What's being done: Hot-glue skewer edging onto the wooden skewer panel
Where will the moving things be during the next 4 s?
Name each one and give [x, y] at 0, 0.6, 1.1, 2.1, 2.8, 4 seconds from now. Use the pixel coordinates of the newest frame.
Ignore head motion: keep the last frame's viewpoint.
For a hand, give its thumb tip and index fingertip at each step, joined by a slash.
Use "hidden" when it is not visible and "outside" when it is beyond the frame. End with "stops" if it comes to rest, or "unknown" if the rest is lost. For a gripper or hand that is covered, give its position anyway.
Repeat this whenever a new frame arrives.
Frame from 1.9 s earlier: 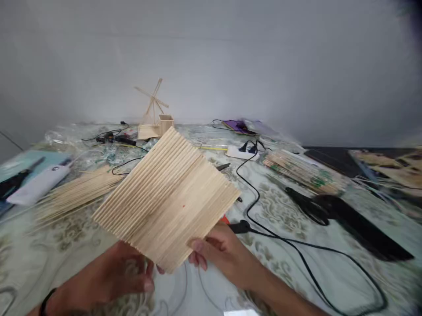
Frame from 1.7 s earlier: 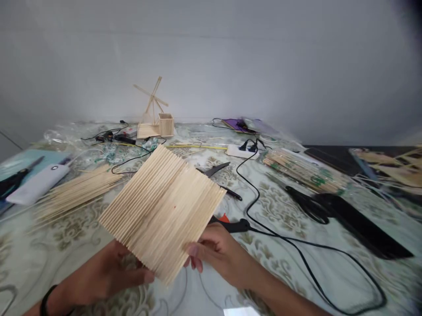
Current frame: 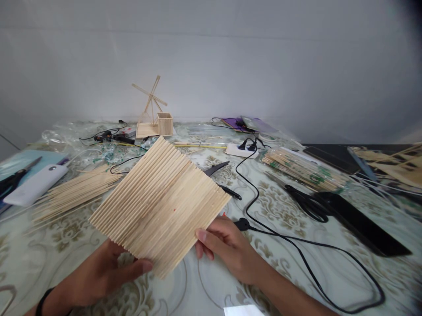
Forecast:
wooden skewer panel: [160, 206] [159, 207] [160, 205] [162, 210] [169, 242] [161, 200]
left hand: [150, 260]/[159, 244] [150, 260]/[158, 246] [149, 259]/[157, 239] [148, 242]/[144, 246] [148, 240]/[145, 245] [147, 242]/[141, 260]
right hand: [195, 230]/[200, 257] [193, 229]/[201, 253] [194, 230]/[199, 253] [194, 253]/[188, 252] [190, 275]/[195, 262] [195, 222]/[196, 238]

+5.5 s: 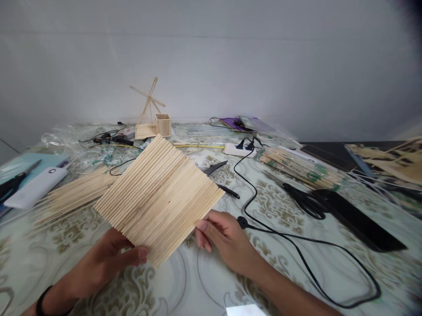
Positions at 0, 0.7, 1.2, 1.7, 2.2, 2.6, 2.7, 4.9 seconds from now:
wooden skewer panel: [159, 200] [159, 201] [159, 199] [159, 202] [159, 206] [158, 212] [157, 213] [152, 199]
left hand: [148, 247]/[144, 256] [146, 251]/[150, 251] [145, 251]/[144, 257] [146, 249]/[147, 252] [144, 248]/[140, 252] [132, 251]/[142, 236] [132, 252]/[142, 238] [142, 249]/[129, 262]
right hand: [195, 218]/[200, 242] [198, 217]/[203, 242] [202, 212]/[201, 235] [208, 208]/[200, 234] [210, 205]/[202, 235] [213, 203]/[206, 243] [211, 203]/[204, 244] [184, 227]/[197, 233]

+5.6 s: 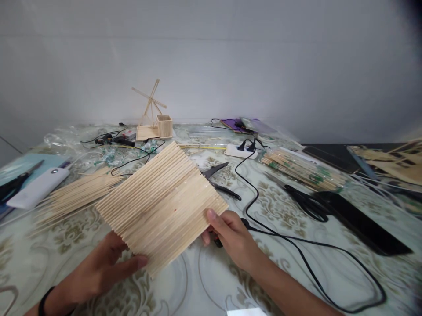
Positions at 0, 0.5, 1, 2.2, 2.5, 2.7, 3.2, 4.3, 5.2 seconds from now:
wooden skewer panel: [162, 208] [170, 232] [176, 226] [169, 290] [165, 294] [165, 294] [165, 294] [165, 294] [167, 290]
single wooden skewer: hidden hidden hidden [90, 196] [150, 227] [162, 226] [160, 227] [165, 229] [168, 230]
left hand: [143, 258]/[152, 236] [139, 243]/[138, 233] [135, 249]/[135, 249] [102, 205]/[102, 196] [167, 231]/[167, 222] [166, 221]/[171, 227] [137, 238]/[139, 229] [137, 238]/[144, 234] [141, 256]/[143, 233]
right hand: [208, 208]/[206, 240] [217, 198]/[208, 228] [218, 197]/[210, 226] [177, 240]/[176, 228] [183, 232]/[177, 224] [187, 225]/[182, 230] [192, 222]/[187, 225] [198, 228]/[188, 230] [193, 231]/[190, 231]

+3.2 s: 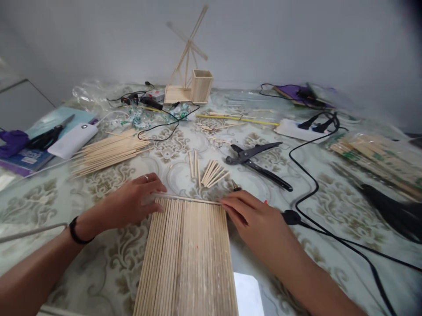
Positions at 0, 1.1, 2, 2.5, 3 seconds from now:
wooden skewer panel: [188, 259] [188, 259] [187, 254] [174, 245] [154, 230]
single wooden skewer: [187, 198] [190, 206] [193, 207] hidden hidden
left hand: [162, 205]/[164, 196] [161, 204]/[168, 202] [165, 221]/[167, 200] [151, 212]/[147, 205] [139, 180]/[134, 187]
right hand: [227, 202]/[217, 203] [232, 209]/[218, 208] [226, 211]/[221, 210] [212, 249]/[209, 188] [250, 204]/[235, 203]

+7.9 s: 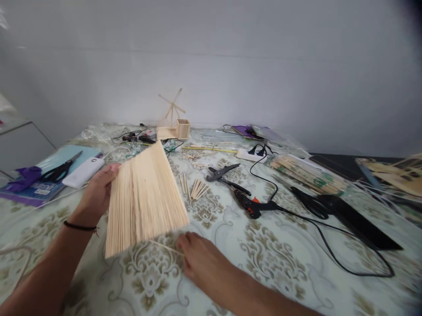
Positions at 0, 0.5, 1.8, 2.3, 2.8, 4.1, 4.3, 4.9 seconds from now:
wooden skewer panel: [145, 200] [196, 265] [198, 264] [198, 264] [198, 264] [198, 264] [194, 270] [189, 217]
single wooden skewer: [165, 247] [217, 202] [198, 217] [198, 218] [198, 218] [200, 218] [209, 205] [218, 176]
left hand: [118, 164]/[123, 161] [183, 218]/[179, 219] [181, 225]/[171, 220] [175, 229]/[165, 223] [176, 229]/[163, 223] [189, 237]/[193, 222] [214, 279]/[230, 261] [189, 197]/[180, 198]
right hand: [190, 261]/[179, 255] [230, 208]/[225, 209] [222, 220]/[219, 223] [224, 221]/[225, 225] [224, 219]/[225, 225] [224, 217]/[223, 223] [229, 209]/[228, 215] [246, 194]/[242, 192]

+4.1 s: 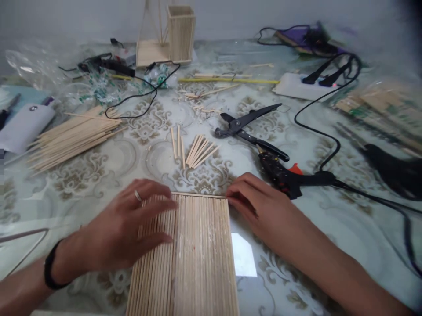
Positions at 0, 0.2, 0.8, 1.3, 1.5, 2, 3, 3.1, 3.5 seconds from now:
wooden skewer panel: [185, 256] [181, 255] [170, 205] [192, 253] [197, 248] stops
single wooden skewer: [193, 195] [207, 178] [232, 130] [203, 189] [202, 199] stops
left hand: [169, 231]/[176, 210] [201, 290]/[231, 271] [156, 186]/[139, 185] [169, 228]/[165, 188] [178, 225]/[186, 190] [176, 210]/[177, 198] [177, 211]/[176, 198] [177, 211]/[177, 198] [173, 208]/[186, 201]
right hand: [230, 195]/[227, 202] [241, 185]/[238, 192] [287, 165]/[277, 161] [244, 189]/[235, 197] [238, 197]/[233, 206] [234, 210]/[234, 212] [233, 209]/[223, 208] [233, 209]/[222, 208] [236, 208]/[216, 209]

